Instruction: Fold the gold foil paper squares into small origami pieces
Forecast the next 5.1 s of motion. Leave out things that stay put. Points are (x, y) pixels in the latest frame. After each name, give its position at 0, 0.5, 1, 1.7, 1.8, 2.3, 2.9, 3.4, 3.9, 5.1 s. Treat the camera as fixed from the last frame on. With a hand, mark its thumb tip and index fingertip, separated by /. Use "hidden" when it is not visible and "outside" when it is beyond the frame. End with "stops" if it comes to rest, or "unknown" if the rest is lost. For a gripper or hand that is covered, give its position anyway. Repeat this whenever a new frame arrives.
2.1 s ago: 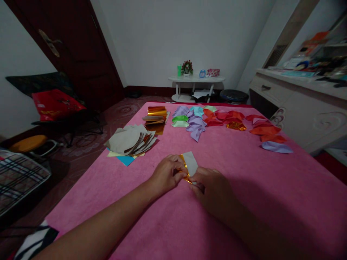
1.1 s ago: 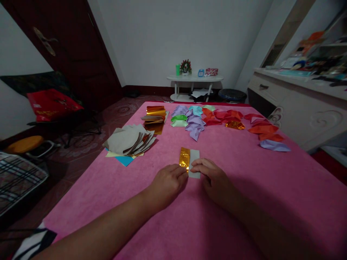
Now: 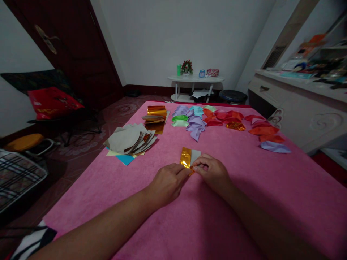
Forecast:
gold foil paper square with gray back: (190, 160) (189, 160) (188, 159) (192, 163) (196, 165) (202, 173) (200, 175) (197, 177) (184, 178) (188, 169)
left hand: (187, 178)/(193, 173) (189, 179)/(193, 178) (188, 179)/(194, 175) (192, 178)/(191, 176) (192, 175)/(191, 174) (193, 173)/(187, 167) (196, 173)/(191, 172) (189, 163)/(188, 167) (185, 162)/(187, 167) (189, 193)/(196, 186)
right hand: (195, 167)/(192, 169) (195, 167)/(192, 167) (193, 164)/(194, 163) (191, 154)/(189, 151) (197, 155)/(196, 155) (204, 163)/(204, 160) (196, 170)/(198, 172) (200, 164)/(205, 175) (200, 176)/(188, 174) (196, 178)/(195, 182)

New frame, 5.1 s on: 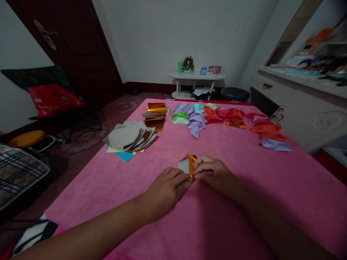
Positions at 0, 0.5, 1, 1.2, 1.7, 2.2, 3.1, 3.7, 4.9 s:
left hand: (188, 190)/(195, 183) (185, 191)/(194, 190) (186, 192)/(196, 187) (179, 190)/(196, 186) (183, 180)/(187, 181) (187, 174)/(186, 176) (187, 179)/(186, 180) (186, 177)/(183, 178) (185, 174)/(184, 155)

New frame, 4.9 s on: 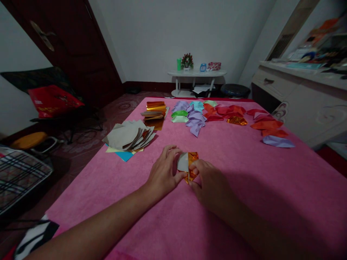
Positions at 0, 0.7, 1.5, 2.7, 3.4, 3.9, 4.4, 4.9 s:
gold foil paper square with gray back: (188, 165) (188, 165) (198, 184) (196, 182) (195, 182) (195, 181) (194, 178) (191, 173)
left hand: (185, 173)/(183, 153) (179, 169)/(181, 156) (183, 182)/(191, 170) (188, 192)/(190, 191) (185, 188)/(185, 190) (189, 195)/(189, 188) (185, 186)/(191, 184) (182, 178)/(181, 181)
right hand: (195, 181)/(192, 175) (191, 185)/(190, 180) (215, 176)/(207, 181) (210, 184)/(204, 183) (210, 186)/(204, 184) (210, 187)/(203, 184) (208, 185)/(202, 184) (202, 171)/(208, 179)

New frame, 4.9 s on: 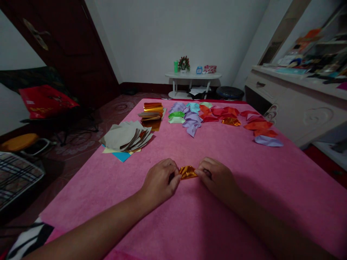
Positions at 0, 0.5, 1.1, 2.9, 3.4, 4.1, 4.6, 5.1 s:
gold foil paper square with gray back: (188, 172) (187, 171) (187, 160) (195, 155) (192, 157) (190, 155) (185, 156) (189, 159)
left hand: (178, 176)/(178, 180) (186, 176)/(180, 171) (182, 153)/(184, 157) (189, 157)/(188, 151) (184, 152)/(184, 153) (184, 151)/(185, 148) (189, 160)/(187, 150) (186, 156)/(188, 150)
right hand: (198, 170)/(204, 177) (192, 172)/(197, 170) (193, 159)/(193, 167) unknown

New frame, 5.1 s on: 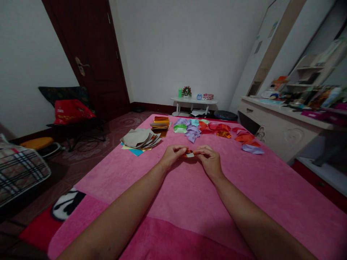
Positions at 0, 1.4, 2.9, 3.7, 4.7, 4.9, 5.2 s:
left hand: (188, 149)/(189, 148) (191, 158)/(192, 149) (191, 157)/(189, 147) (184, 155)/(186, 154) (187, 148)/(185, 147) (183, 147)/(180, 145) (180, 152)/(185, 153)
right hand: (197, 154)/(194, 153) (195, 158)/(195, 145) (199, 151)/(200, 145) (199, 156)/(196, 151) (201, 150)/(202, 145) (202, 151)/(202, 147) (202, 153)/(198, 152)

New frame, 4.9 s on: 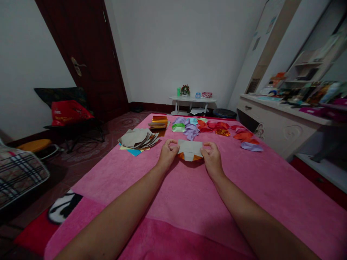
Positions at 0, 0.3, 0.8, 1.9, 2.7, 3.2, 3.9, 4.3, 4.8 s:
gold foil paper square with gray back: (190, 151) (190, 153) (187, 159) (187, 159) (187, 161) (187, 160) (186, 157) stops
left hand: (181, 146)/(179, 144) (179, 151)/(184, 152) (180, 160)/(182, 157) (172, 165)/(179, 167) (181, 167)/(185, 152) (180, 161)/(184, 154) (173, 160)/(182, 160) (181, 152)/(177, 160) (179, 154)/(178, 158)
right hand: (201, 149)/(201, 145) (200, 152)/(196, 151) (198, 159)/(190, 159) (208, 167)/(205, 168) (205, 170)/(191, 155) (199, 167)/(192, 154) (199, 162)/(197, 164) (198, 155)/(199, 158) (197, 157)/(199, 160)

